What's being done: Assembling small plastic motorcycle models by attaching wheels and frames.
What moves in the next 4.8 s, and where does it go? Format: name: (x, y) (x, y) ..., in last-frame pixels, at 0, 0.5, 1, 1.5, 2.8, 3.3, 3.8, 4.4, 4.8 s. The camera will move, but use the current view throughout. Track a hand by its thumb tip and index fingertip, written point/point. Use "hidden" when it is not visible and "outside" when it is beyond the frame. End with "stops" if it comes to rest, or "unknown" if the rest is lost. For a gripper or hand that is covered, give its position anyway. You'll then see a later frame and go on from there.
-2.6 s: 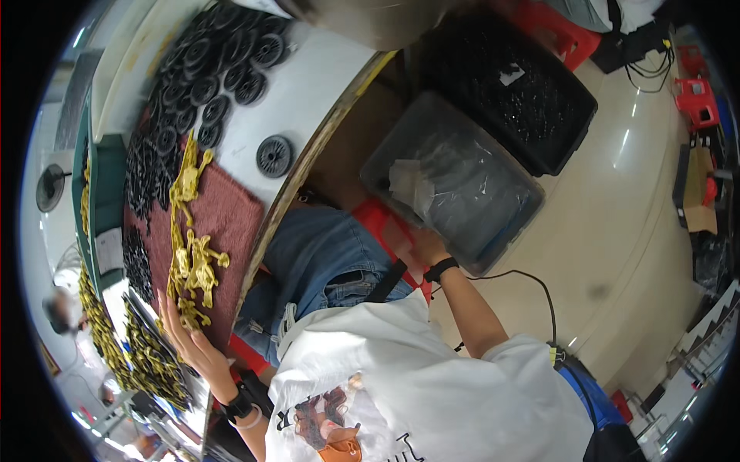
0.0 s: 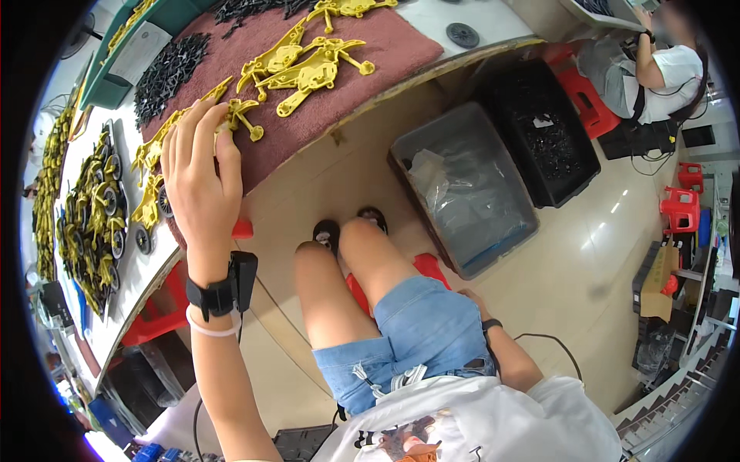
red plastic stool: (425, 273) (439, 293) (405, 350) (412, 347) (418, 388) (394, 348) hidden hidden hidden
yellow motorcycle frame: (338, 136) (338, 136) (338, 136) (338, 136) (345, 126) (387, 72) (397, 60) (393, 51) (386, 56)
black spoked wheel: hidden hidden hidden hidden (399, 51) (399, 51) (396, 51) (392, 46) (381, 62)
left hand: (224, 131)/(221, 107) (411, 238)/(418, 226) (410, 174)/(409, 170) (399, 175)/(409, 158) (350, 129)/(344, 129) (386, 75)/(379, 72) (388, 69)/(388, 64) (388, 59)/(386, 55) (387, 57)/(390, 51)
right hand: (457, 299)/(457, 297) (469, 328)/(464, 331) (444, 387)/(436, 385) (455, 395)/(444, 391) (448, 432)/(446, 434) (477, 411)/(474, 413) (482, 397)/(478, 398) (484, 377)/(478, 377) (474, 366)/(468, 365)

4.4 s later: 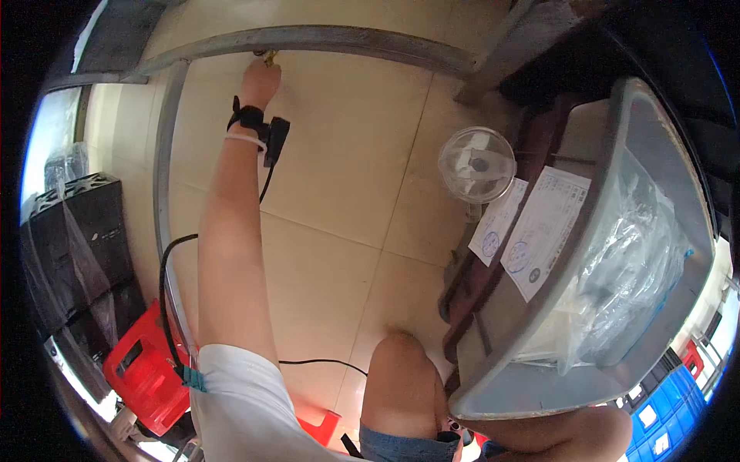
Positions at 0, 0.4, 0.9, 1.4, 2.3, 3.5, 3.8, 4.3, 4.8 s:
red plastic stool: hidden hidden (586, 418) (584, 410) (550, 449) (567, 459) (565, 460) (560, 458) (563, 448)
yellow motorcycle frame: (269, 57) (267, 76) (265, 102) (294, 231) hidden hidden outside outside hidden
black spoked wheel: (259, 53) (265, 98) (279, 165) (299, 236) hidden hidden hidden hidden hidden
left hand: (281, 71)/(272, 69) (277, 68)/(274, 55) (263, 112)/(263, 85) (308, 227)/(290, 215) (336, 309)/(332, 309) (369, 461)/(370, 457) outside outside unknown
right hand: (642, 430)/(637, 427) (633, 432)/(628, 428) (630, 445)/(625, 441) (633, 455)/(627, 452) outside outside/(608, 452) outside/(603, 447) outside/(596, 445) outside/(582, 437)

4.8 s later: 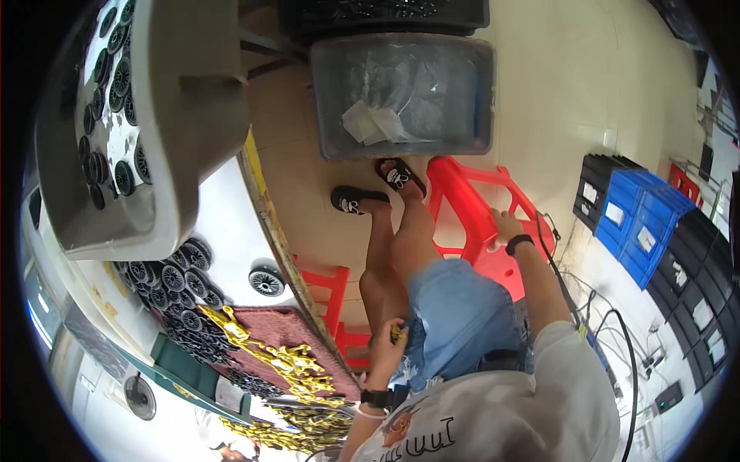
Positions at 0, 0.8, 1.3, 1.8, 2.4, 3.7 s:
red plastic stool: (488, 225) (489, 205) (376, 274) hidden hidden hidden
yellow motorcycle frame: (395, 333) (403, 312) (408, 300) (410, 372) (394, 376) hidden
left hand: (405, 330)/(398, 323) (409, 320)/(401, 312) (409, 298)/(403, 295) (418, 362)/(408, 365) (408, 379)/(399, 369) (440, 319)/(440, 316)
right hand: (491, 254)/(493, 210) (465, 243)/(460, 212) (410, 168)/(398, 148) (446, 88)/(430, 74) unknown

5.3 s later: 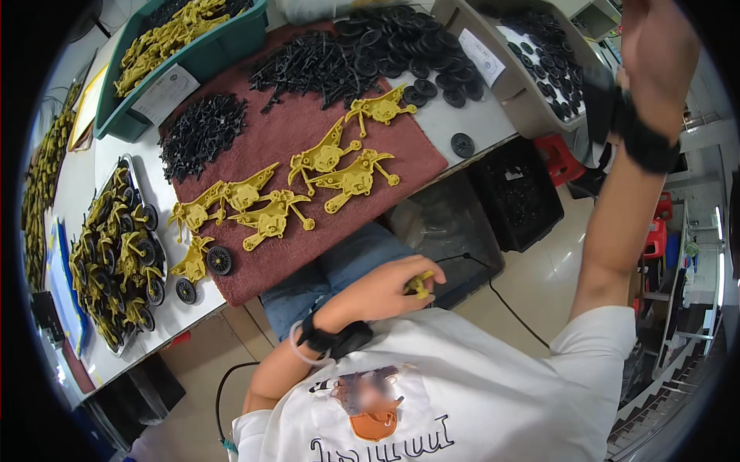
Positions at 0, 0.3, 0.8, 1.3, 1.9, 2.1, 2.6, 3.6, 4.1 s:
yellow motorcycle frame: (419, 284) (333, 302) (370, 272) (358, 264) (375, 229) (389, 222) (399, 236) (355, 224) (385, 176)
black spoked wheel: hidden (325, 307) (360, 297) (359, 296) (368, 281) (375, 279) (379, 280) (313, 246) (324, 255)
left hand: (428, 300)/(439, 280) (370, 341)/(377, 296) (404, 325)/(390, 242) (386, 317)/(381, 252) (393, 294)/(384, 221) (391, 293)/(386, 235) (398, 288)/(381, 255) (366, 292)/(364, 230) (345, 250)/(362, 249)
right hand: outside (437, 251)/(423, 239) (393, 305)/(368, 279) (381, 310)/(370, 287) (402, 288)/(401, 258) (416, 276)/(420, 243) (421, 250)/(422, 215) (386, 272)/(391, 252) (451, 206)/(447, 190)

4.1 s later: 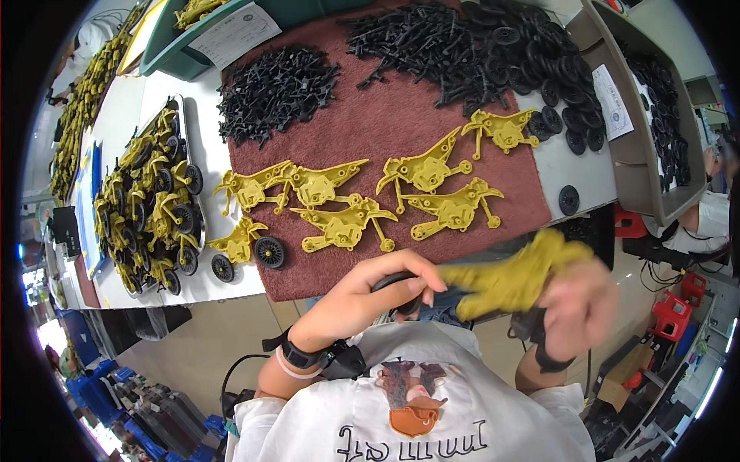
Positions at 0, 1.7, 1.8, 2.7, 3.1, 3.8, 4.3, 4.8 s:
yellow motorcycle frame: (518, 277) (540, 175) (540, 175) (526, 176) (524, 170) (536, 179) stops
black spoked wheel: (393, 284) (421, 275) (425, 275) (406, 295) (411, 298) (407, 300) (424, 307) (433, 279)
black spoked wheel: (408, 305) hidden hidden hidden hidden hidden hidden (421, 291)
left hand: (418, 287)/(436, 289) (405, 266)/(425, 238) (405, 272)/(428, 239) (432, 298)/(435, 295) (441, 302)/(439, 301) (435, 302)/(434, 302) (448, 310)/(457, 300) (457, 287)/(449, 230)
right hand: (552, 299)/(555, 278) (421, 305)/(413, 288) (424, 302)/(415, 287) (565, 206)/(567, 175) (553, 209)/(550, 190) (571, 207)/(568, 200) (575, 207)/(579, 200) (536, 270)/(538, 245)

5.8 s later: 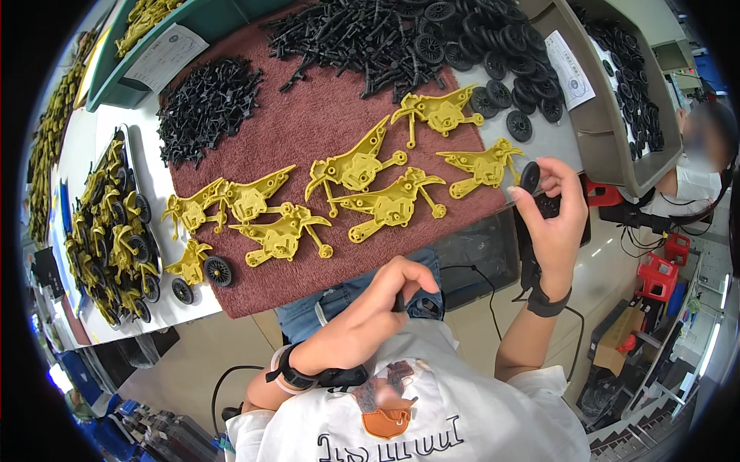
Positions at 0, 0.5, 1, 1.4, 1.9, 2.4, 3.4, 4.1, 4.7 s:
black spoked wheel: (400, 303) (417, 323) (406, 296) (487, 248) (472, 194) (468, 197) (459, 181) stops
left hand: (400, 314)/(425, 285) (423, 336)/(447, 317) (422, 334)/(394, 254) (383, 236)/(389, 181) (424, 218)/(394, 136) (408, 215)/(385, 143) (406, 219)/(387, 146) unknown
right hand: (516, 191)/(542, 163) (508, 189)/(530, 157) (412, 328)/(410, 290) (465, 255)/(475, 236) (476, 204)/(475, 191) (465, 219)/(464, 199) (470, 205)/(465, 189) (475, 208)/(467, 195) (525, 96)/(532, 54)

